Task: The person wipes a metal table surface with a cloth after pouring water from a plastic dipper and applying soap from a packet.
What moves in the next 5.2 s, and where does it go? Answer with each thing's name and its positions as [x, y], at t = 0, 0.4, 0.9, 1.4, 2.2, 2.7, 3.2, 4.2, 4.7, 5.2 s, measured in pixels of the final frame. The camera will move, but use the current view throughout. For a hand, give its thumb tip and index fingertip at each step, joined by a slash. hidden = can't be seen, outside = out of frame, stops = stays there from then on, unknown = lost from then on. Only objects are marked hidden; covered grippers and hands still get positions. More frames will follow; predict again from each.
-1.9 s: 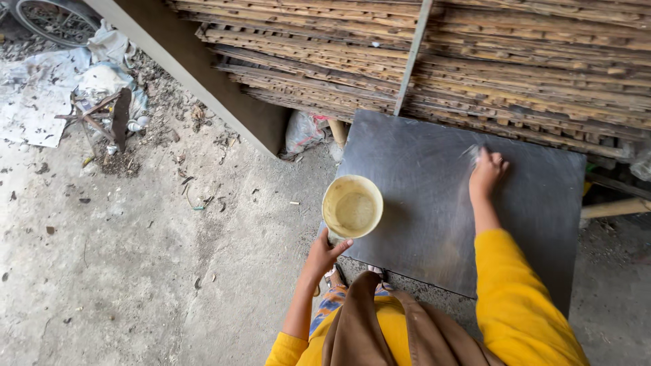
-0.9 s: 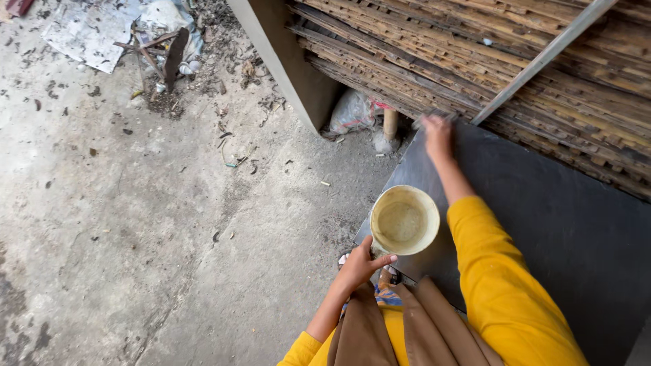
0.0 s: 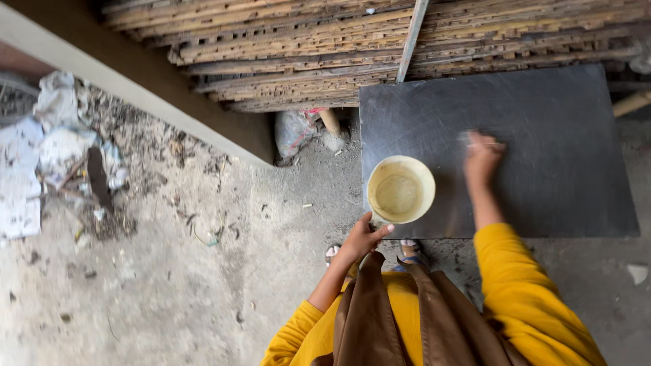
cream plastic dipper: [401, 190] [383, 182] [397, 143] [395, 143] [392, 135] [391, 132] [390, 134] [400, 130] [395, 137] [395, 136]
small frayed grey cloth: [471, 139] [492, 177] [387, 193] [383, 191] [602, 223] [528, 201] [461, 212] [575, 252] [553, 182] [545, 187]
left hand: [392, 223]/[382, 219] [367, 214]/[360, 211] [380, 171]/[370, 170] [381, 169]/[370, 170] [379, 164]/[367, 165] [379, 164]/[368, 166] [378, 166]/[367, 166] [389, 163]/[378, 165] [384, 170]/[374, 173] [384, 170]/[373, 173]
right hand: [477, 140]/[475, 132] [489, 178]/[490, 173] [387, 204]/[378, 188] [391, 202]/[378, 188] [602, 228]/[615, 210] [527, 211]/[533, 196] [461, 212]/[465, 215] [571, 251]/[587, 249] [549, 199]/[555, 182] [547, 197]/[550, 186]

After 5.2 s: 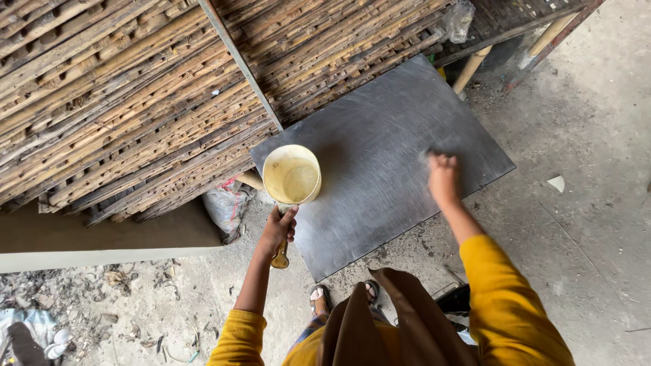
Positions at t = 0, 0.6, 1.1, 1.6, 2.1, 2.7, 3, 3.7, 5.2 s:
cream plastic dipper: [292, 176] [305, 169] [305, 152] [311, 148] [314, 169] [295, 188] [293, 193] [285, 186] [282, 159]
small frayed grey cloth: [430, 157] [412, 185] [435, 212] [429, 221] [385, 198] [405, 181] [314, 238] [463, 131] [399, 114]
left hand: [297, 207]/[292, 213] [309, 200]/[302, 205] [315, 182]/[298, 179] [321, 175]/[305, 173] [314, 201]/[308, 206] [294, 229]/[288, 232] [291, 233]/[286, 235] [287, 226]/[282, 229] [290, 200]/[281, 209]
right hand: [436, 163]/[432, 154] [418, 194]/[416, 181] [436, 218]/[439, 207] [427, 230]/[429, 219] [386, 202]/[382, 205] [408, 190]/[403, 179] [325, 250]/[311, 237] [464, 133]/[462, 119] [403, 128]/[396, 108]

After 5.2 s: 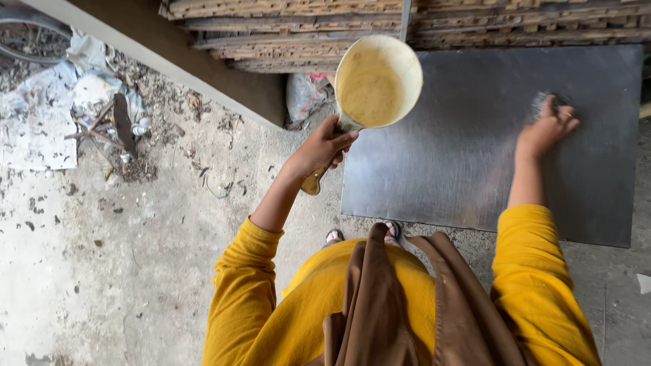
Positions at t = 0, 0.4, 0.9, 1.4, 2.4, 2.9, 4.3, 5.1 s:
cream plastic dipper: [377, 83] [383, 87] [375, 87] [384, 66] [304, 124] [295, 125] [292, 153] [369, 105]
small frayed grey cloth: [545, 105] [516, 100] [481, 94] [588, 140] [621, 60] [476, 60] [371, 191] [545, 213]
left hand: [357, 133]/[343, 136] [363, 136]/[349, 137] [365, 132]/[348, 123] [383, 114]/[368, 104] [304, 165]/[299, 171] [298, 167]/[294, 172] [286, 194]/[280, 196] [360, 148]/[350, 139]
right hand: [536, 124]/[548, 96] [396, 131]/[392, 121] [489, 110]/[485, 90] [580, 160]/[590, 135] [615, 73]/[622, 48] [478, 74]/[478, 56] [378, 208]/[356, 197] [546, 230]/[557, 208]

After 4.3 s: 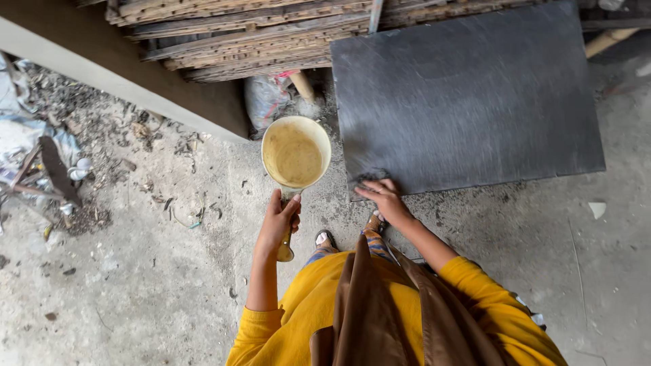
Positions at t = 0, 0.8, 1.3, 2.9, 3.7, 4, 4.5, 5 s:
cream plastic dipper: [296, 154] [359, 94] [360, 83] [326, 120] [319, 114] stops
small frayed grey cloth: [371, 179] [530, 163] [515, 168] [484, 167] [455, 113] [579, 88] [366, 116] [505, 50]
left hand: [299, 196]/[292, 201] [358, 138]/[346, 130] [347, 134]/[347, 125] [330, 170]/[322, 162] [329, 163]/[319, 157] [329, 163]/[320, 156] [326, 162]/[318, 156] [332, 160]/[325, 155]
right hand: [381, 195]/[359, 189] [534, 177]/[541, 156] [515, 181]/[521, 162] [474, 177]/[483, 163] [458, 126]/[450, 112] [575, 97]/[587, 72] [364, 129]/[348, 118] [507, 54]/[504, 46]

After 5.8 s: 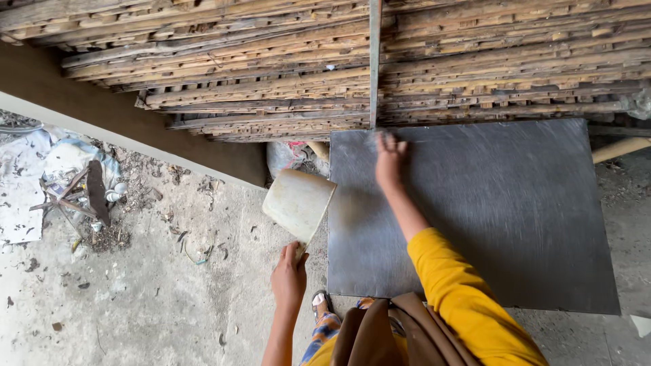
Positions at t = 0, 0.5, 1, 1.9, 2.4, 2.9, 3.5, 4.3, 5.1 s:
cream plastic dipper: [300, 205] [295, 213] [295, 218] [305, 221] [306, 216] [319, 215] [316, 212] [302, 218] [305, 206]
small frayed grey cloth: [384, 137] [356, 126] [349, 188] [370, 266] [397, 250] [587, 267] [541, 245] [442, 245] [522, 235]
left hand: [305, 255]/[298, 246] [301, 262]/[292, 253] [298, 266]/[290, 256] [300, 272]/[294, 260] [303, 267]/[297, 255] [313, 267]/[307, 254] [314, 265]/[306, 253] [303, 269]/[294, 257] [307, 261]/[298, 249]
right hand: [386, 150]/[380, 133] [362, 138]/[345, 126] [354, 203]/[335, 201] [374, 282]/[354, 272] [402, 266]/[394, 252] [582, 283]/[592, 260] [553, 250]/[566, 239] [434, 246]/[432, 250] [526, 252]/[520, 236]

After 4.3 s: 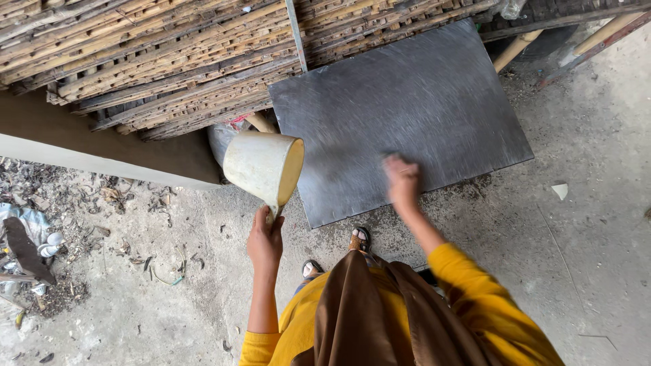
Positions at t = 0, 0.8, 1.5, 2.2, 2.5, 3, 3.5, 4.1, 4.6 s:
cream plastic dipper: [263, 168] [262, 155] [261, 152] [268, 153] [264, 156] [248, 165] [248, 158] [262, 159] [277, 154]
small frayed grey cloth: [393, 161] [450, 130] [457, 80] [464, 33] [360, 73] [277, 110] [312, 197] [378, 192] [422, 172]
left hand: [279, 214]/[268, 206] [280, 205]/[268, 198] [281, 199]/[269, 193] [286, 197]/[274, 191] [286, 196]/[274, 192] [275, 202]/[262, 199] [272, 202]/[259, 197] [279, 207]/[266, 199] [291, 202]/[280, 194]
right hand: [387, 164]/[386, 168] [457, 143]/[449, 131] [296, 166]/[288, 160] [465, 43]/[463, 21] [361, 81]/[359, 78] [295, 117]/[274, 112] [324, 197]/[306, 210] [390, 200]/[371, 198] [431, 186]/[420, 175]

